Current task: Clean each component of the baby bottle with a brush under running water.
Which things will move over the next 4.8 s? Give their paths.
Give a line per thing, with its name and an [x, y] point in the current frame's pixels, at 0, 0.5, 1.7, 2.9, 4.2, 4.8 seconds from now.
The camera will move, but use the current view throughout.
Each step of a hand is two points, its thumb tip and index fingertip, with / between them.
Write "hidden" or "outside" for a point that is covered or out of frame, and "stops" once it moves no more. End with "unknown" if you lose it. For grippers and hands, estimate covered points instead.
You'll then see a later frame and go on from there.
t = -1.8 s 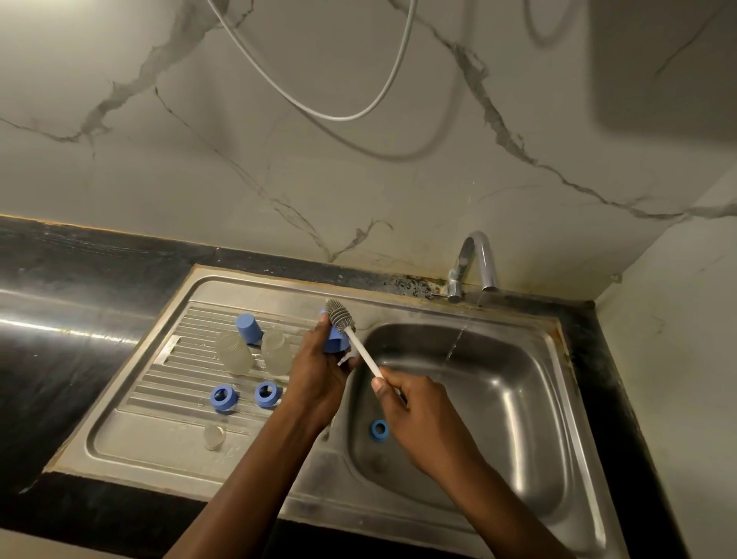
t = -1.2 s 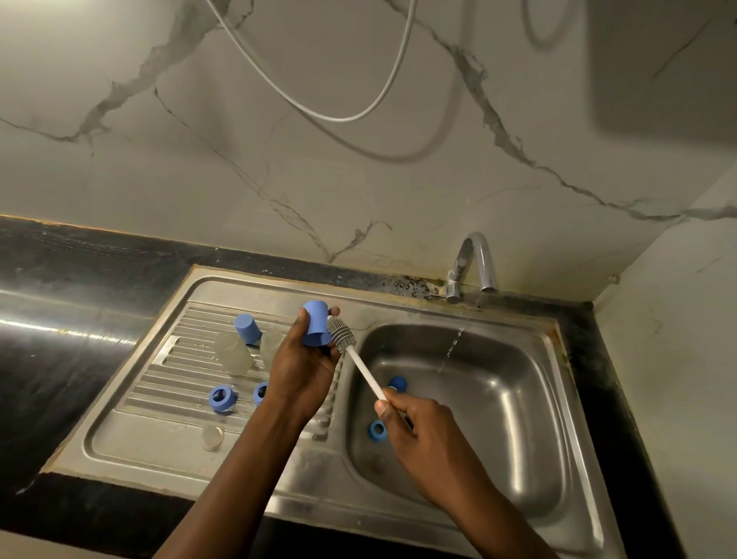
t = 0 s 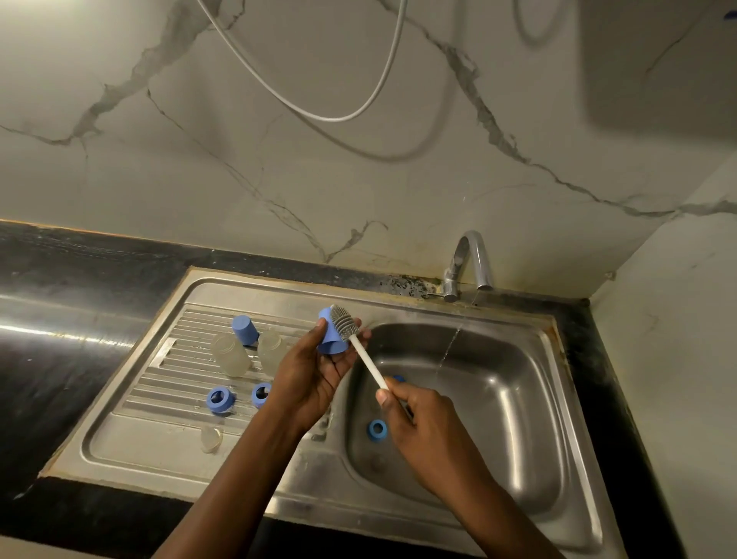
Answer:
white bottle brush: [367, 360] [360, 344] [377, 356] [365, 347] [379, 366] [432, 377]
blue bottle cap: [330, 332] [321, 322] [330, 335] [339, 346] [337, 352] [386, 376]
left hand: [325, 326]/[346, 325] [311, 318]/[338, 314] [344, 350]/[332, 318] [352, 355]/[337, 329] [352, 364]/[337, 338] [398, 391]/[390, 366]
right hand: [384, 387]/[376, 391] [375, 369]/[365, 381] [397, 382]/[394, 395] [377, 365]/[376, 373] [396, 388]/[392, 392] [449, 404]/[438, 396]

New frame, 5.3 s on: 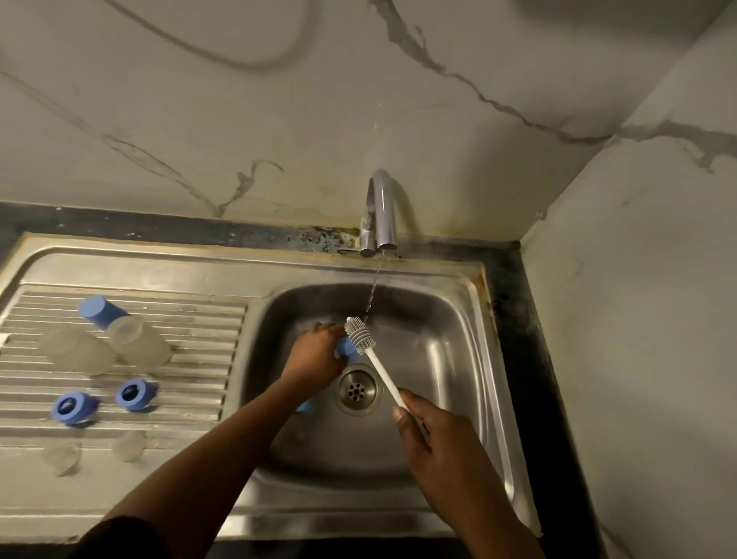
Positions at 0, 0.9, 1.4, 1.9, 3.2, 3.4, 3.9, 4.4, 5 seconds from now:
white bottle brush: [383, 376] [384, 355] [349, 367] [267, 370] [239, 349] [229, 353] [243, 353] [246, 371] [232, 343]
clear baby bottle: [139, 342] [139, 342] [139, 342] [139, 342] [227, 337] [213, 322] [230, 332] [211, 321] [221, 336]
left hand: [352, 358]/[349, 338] [351, 351]/[348, 325] [302, 354]/[297, 335] [153, 354]/[120, 349] [185, 334]/[204, 314] [170, 317]/[192, 307] [191, 324]/[217, 314] [169, 317]/[190, 306] [188, 329]/[211, 316]
right hand: [397, 408]/[387, 393] [394, 379]/[389, 365] [365, 396]/[357, 387] [288, 403]/[286, 406] [255, 385]/[252, 371] [247, 390]/[248, 373] [258, 391]/[258, 380] [268, 408]/[269, 389] [250, 376]/[252, 370]

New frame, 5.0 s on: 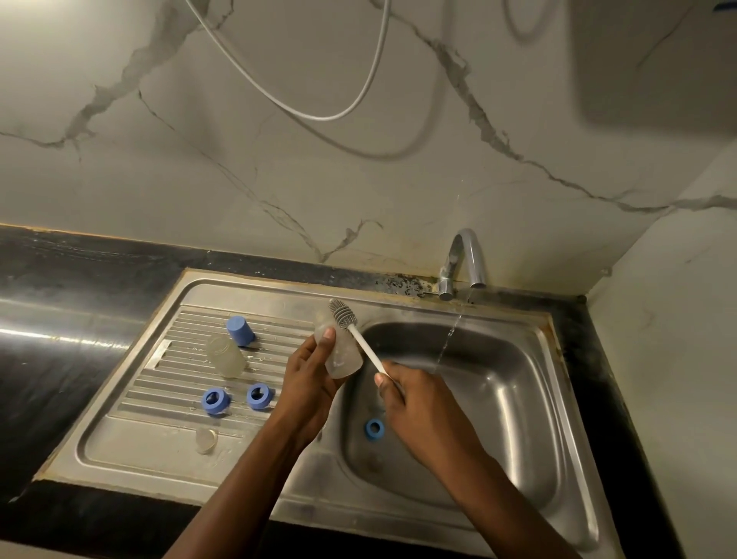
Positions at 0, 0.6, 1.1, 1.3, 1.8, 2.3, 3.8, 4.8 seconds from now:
white bottle brush: [365, 347] [376, 361] [365, 359] [369, 376] [377, 348] [383, 351] [374, 371] [379, 363]
clear baby bottle: [340, 349] [338, 345] [322, 335] [317, 332] [344, 338] [350, 340] [323, 337] [333, 335]
left hand: [330, 336]/[343, 329] [325, 331]/[340, 327] [307, 323]/[324, 320] [301, 320]/[317, 318] [327, 332]/[344, 327] [339, 336]/[345, 335] [319, 331]/[321, 332] [321, 326]/[339, 324]
right hand: [380, 371]/[375, 371] [391, 390]/[385, 391] [379, 384]/[373, 389] [385, 406]/[378, 407] [389, 371]/[384, 381] [395, 374]/[391, 363] [391, 397]/[388, 410] [392, 389]/[388, 396]

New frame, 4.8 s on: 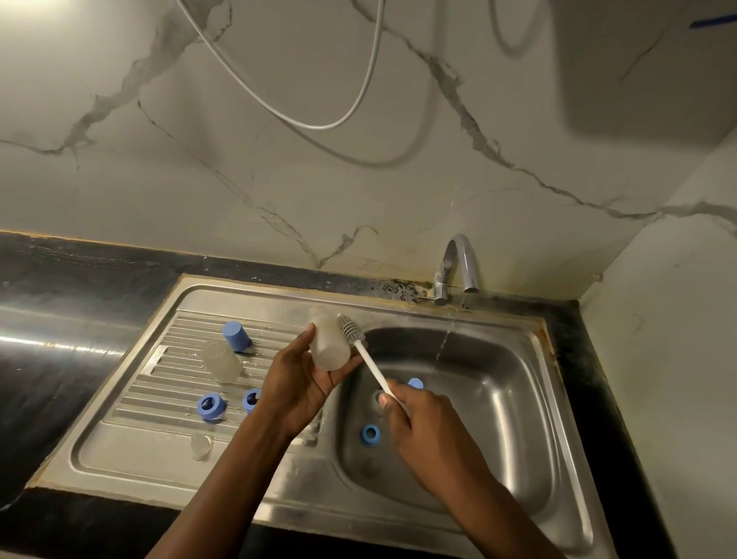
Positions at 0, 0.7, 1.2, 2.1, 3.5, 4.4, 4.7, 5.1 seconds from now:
white bottle brush: [373, 367] [370, 363] [373, 367] [375, 374] [360, 357] [365, 356] [367, 345] [368, 362]
left hand: [316, 330]/[334, 328] [327, 333]/[331, 332] [327, 338]/[330, 334] [303, 322]/[319, 324] [312, 321]/[337, 329] [315, 322]/[341, 329] [321, 327]/[344, 338] [306, 318]/[328, 324]
right hand: [386, 392]/[383, 400] [383, 384]/[378, 377] [389, 392]/[385, 397] [391, 401]/[383, 404] [376, 383]/[369, 362] [379, 382]/[374, 362] [374, 370]/[370, 355] [383, 393]/[377, 390]

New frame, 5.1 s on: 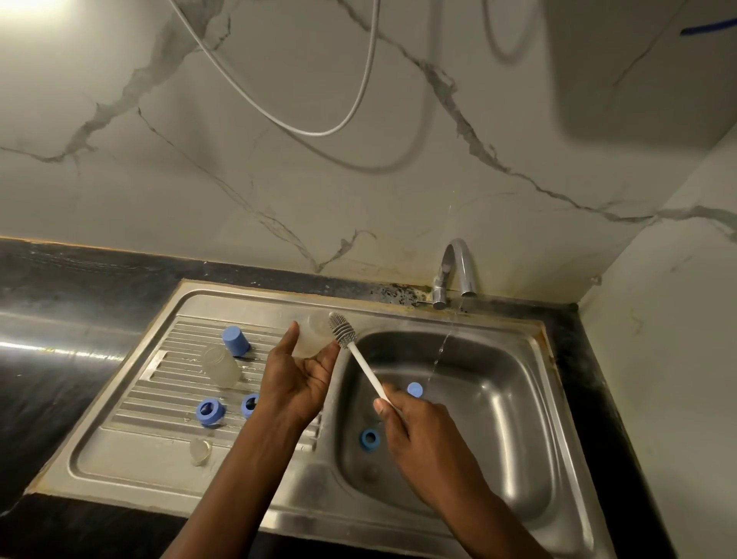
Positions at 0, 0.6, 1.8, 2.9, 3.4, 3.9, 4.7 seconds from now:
white bottle brush: [365, 367] [372, 352] [385, 355] [371, 369] [366, 367] [369, 360] [373, 376]
clear baby bottle: [316, 334] [329, 336] [349, 347] [325, 341] [321, 339] [333, 343] [331, 344]
left hand: [304, 323]/[326, 329] [315, 330]/[334, 335] [365, 362]/[342, 320] [346, 357]/[313, 326] [342, 355]/[307, 327] [356, 363]/[324, 332] [355, 362]/[321, 330]
right hand: [380, 397]/[374, 395] [381, 375]/[374, 378] [398, 376]/[386, 383] [385, 392]/[375, 400] [378, 390]/[368, 397] [381, 382]/[374, 396] [383, 400]/[374, 404]

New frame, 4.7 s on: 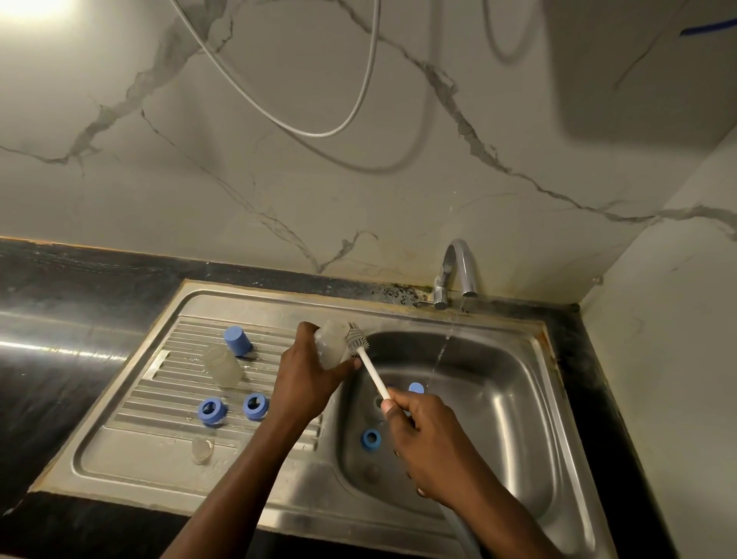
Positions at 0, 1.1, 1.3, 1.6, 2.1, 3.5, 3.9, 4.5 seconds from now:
white bottle brush: [374, 376] [381, 366] [382, 369] [389, 361] [375, 371] stops
clear baby bottle: [333, 343] [340, 346] [339, 350] [350, 353] [330, 344] [324, 346] [335, 351] [334, 352]
left hand: [357, 362]/[322, 330] [355, 358]/[329, 325] [355, 364]/[329, 329] [370, 376]/[342, 340] [352, 364]/[318, 333] [348, 365]/[315, 330] [356, 372]/[323, 336] [354, 366]/[320, 333]
right hand: [385, 399]/[375, 404] [392, 391]/[384, 397] [394, 396]/[389, 414] [400, 386]/[394, 396] [388, 400]/[380, 409] [381, 403]/[375, 403] [386, 394]/[383, 414] [384, 398]/[377, 412]

